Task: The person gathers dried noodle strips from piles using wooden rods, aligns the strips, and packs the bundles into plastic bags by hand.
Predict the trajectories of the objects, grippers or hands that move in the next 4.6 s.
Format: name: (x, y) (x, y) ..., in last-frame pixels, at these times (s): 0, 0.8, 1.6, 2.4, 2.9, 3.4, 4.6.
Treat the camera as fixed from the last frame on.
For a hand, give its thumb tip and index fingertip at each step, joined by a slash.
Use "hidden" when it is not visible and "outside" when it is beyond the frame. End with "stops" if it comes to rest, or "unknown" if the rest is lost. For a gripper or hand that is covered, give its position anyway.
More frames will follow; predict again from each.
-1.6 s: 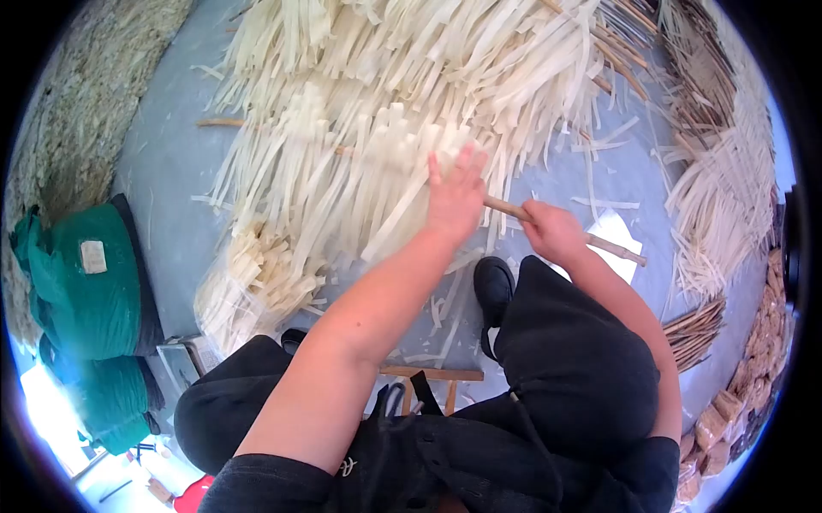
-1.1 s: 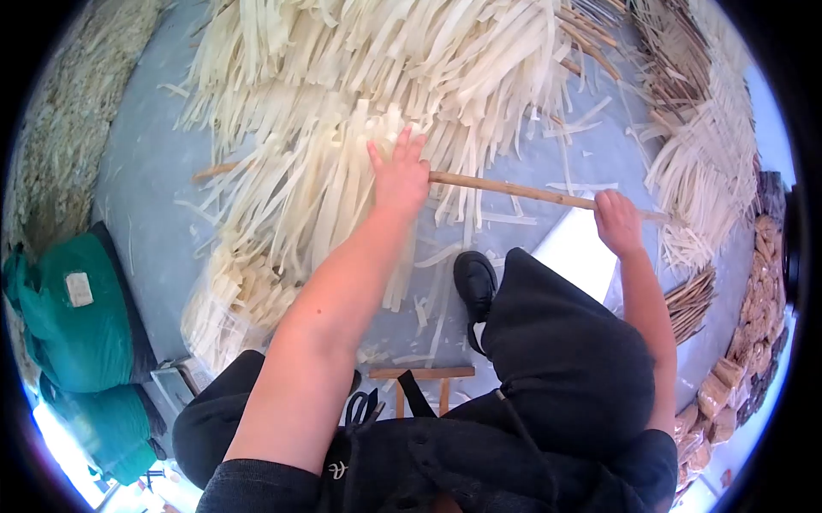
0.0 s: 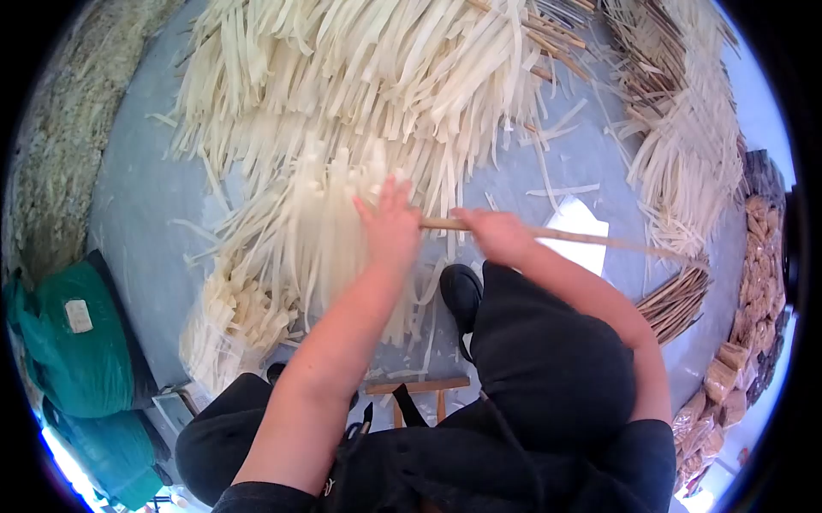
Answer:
long wooden rod: (501, 228) (532, 226) (572, 240) (734, 410) (631, 349) hidden hidden
bunch of dried noodle strips: (327, 218) (319, 220) (303, 242) (336, 296) (336, 296) (336, 296) (320, 248)
left hand: (410, 225)/(411, 222) (401, 233)/(400, 228) (367, 222)/(366, 204) (673, 421)/(656, 412) (589, 511)/(610, 453) (218, 268)/(218, 252) (246, 231)/(241, 214)
right hand: (482, 228)/(469, 213) (467, 232)/(473, 222) (567, 237)/(583, 241) (713, 404)/(721, 380) (585, 355)/(593, 352) (675, 247)/(665, 223) (381, 240)/(404, 235)

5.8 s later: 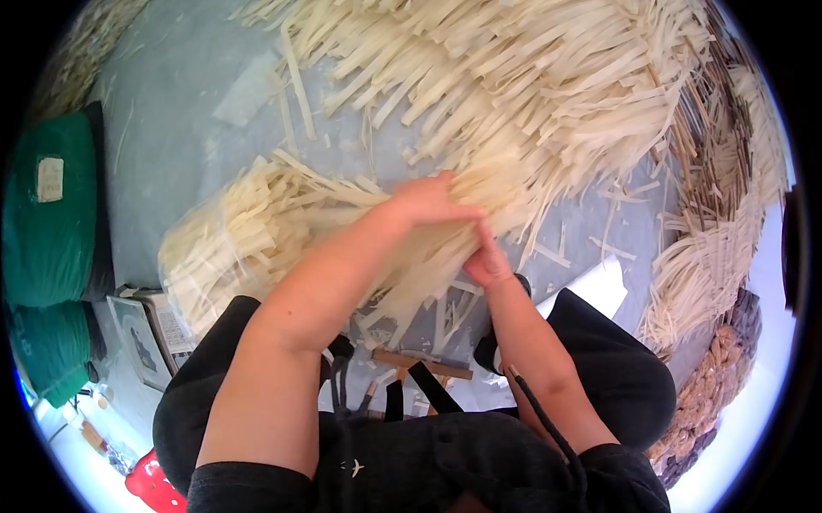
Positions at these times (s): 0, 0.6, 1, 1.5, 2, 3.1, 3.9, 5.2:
bunch of dried noodle strips: (437, 231) (438, 215) (431, 219) (434, 234) (429, 248) (421, 253) (386, 270) outside
left hand: (478, 219)/(443, 169) (417, 183)/(392, 190) (372, 189)/(329, 200) (429, 221)/(379, 212) (421, 223)/(365, 212) (406, 222)/(361, 211) (384, 251)/(362, 237) unknown
right hand: (482, 218)/(461, 208) (442, 181)/(449, 167) (451, 157)/(481, 126) (352, 134)/(368, 118) (338, 184)/(353, 173) (421, 184)/(429, 189) (389, 251)/(391, 243) outside

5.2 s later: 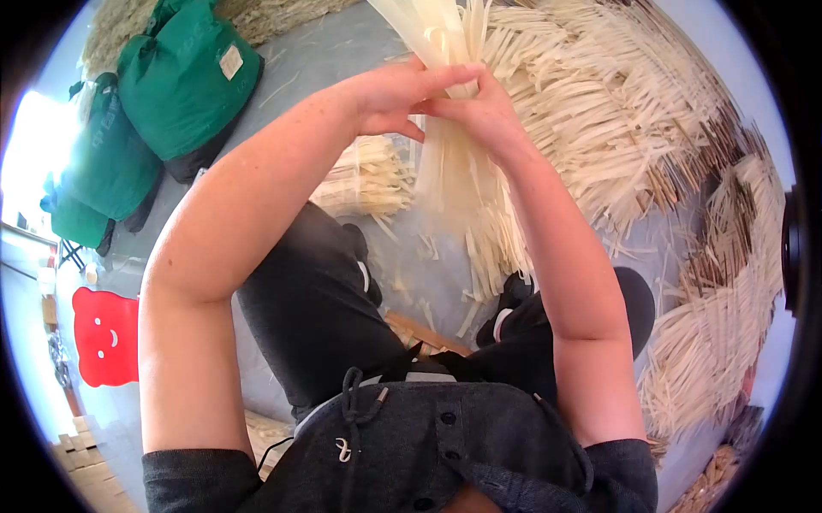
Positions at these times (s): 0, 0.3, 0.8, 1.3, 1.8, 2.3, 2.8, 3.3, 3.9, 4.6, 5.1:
bunch of dried noodle strips: (450, 109) (431, 95) (387, 122) (373, 157) (375, 158) (380, 152) (374, 157) (376, 164) (361, 162) (364, 167) (359, 162)
clear plastic bag of noodles: (353, 177) (353, 177) (333, 182) (328, 174) (327, 168) (330, 168) (325, 160) (342, 170) (344, 169) (350, 181) (350, 180)
left hand: (476, 70)/(461, 79) (406, 97)/(403, 107) (348, 160)/(343, 165) (319, 151)/(321, 153) (323, 142)/(324, 141) (339, 163)/(337, 150) (355, 142)/(354, 125) (295, 148)/(296, 145) (269, 167)/(280, 181) (284, 159)/(287, 169) (286, 154)/(286, 168)
right hand: (427, 104)/(448, 64) (411, 105)/(429, 79) (381, 131)/(390, 105) (393, 171)/(377, 145) (395, 171)/(372, 148) (397, 156)/(375, 139) (376, 160)/(362, 147) (422, 121)/(433, 109) (412, 132)/(425, 133) (428, 129)/(428, 139) (421, 121)/(419, 128)

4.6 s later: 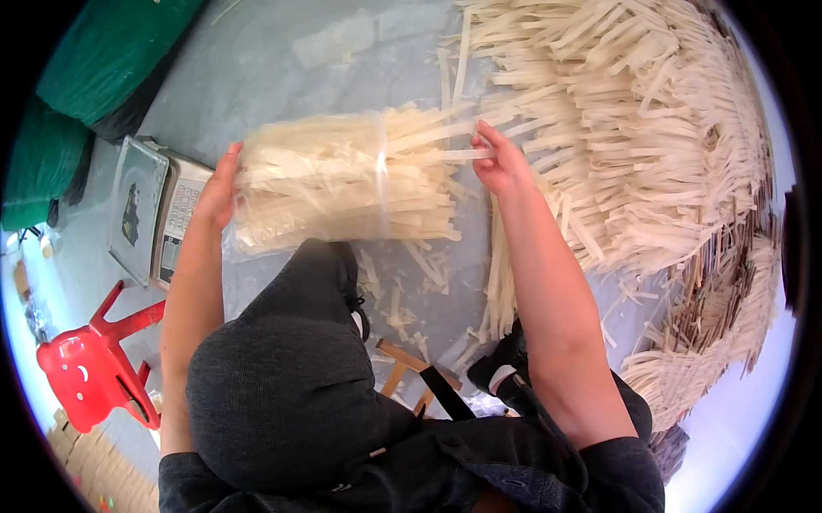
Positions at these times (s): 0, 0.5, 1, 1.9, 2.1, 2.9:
bunch of dried noodle strips: (366, 164) (361, 164) (332, 172) stops
left hand: (230, 147)/(240, 148) (234, 140)/(238, 146) (247, 146)/(248, 140) (217, 164)/(228, 167) (207, 187)/(220, 185) (226, 178)/(217, 163)
right hand: (486, 126)/(479, 136) (483, 116)/(473, 120) (426, 141)/(439, 131) (425, 161)/(430, 159) (484, 178)/(476, 174) (413, 222)/(423, 208)

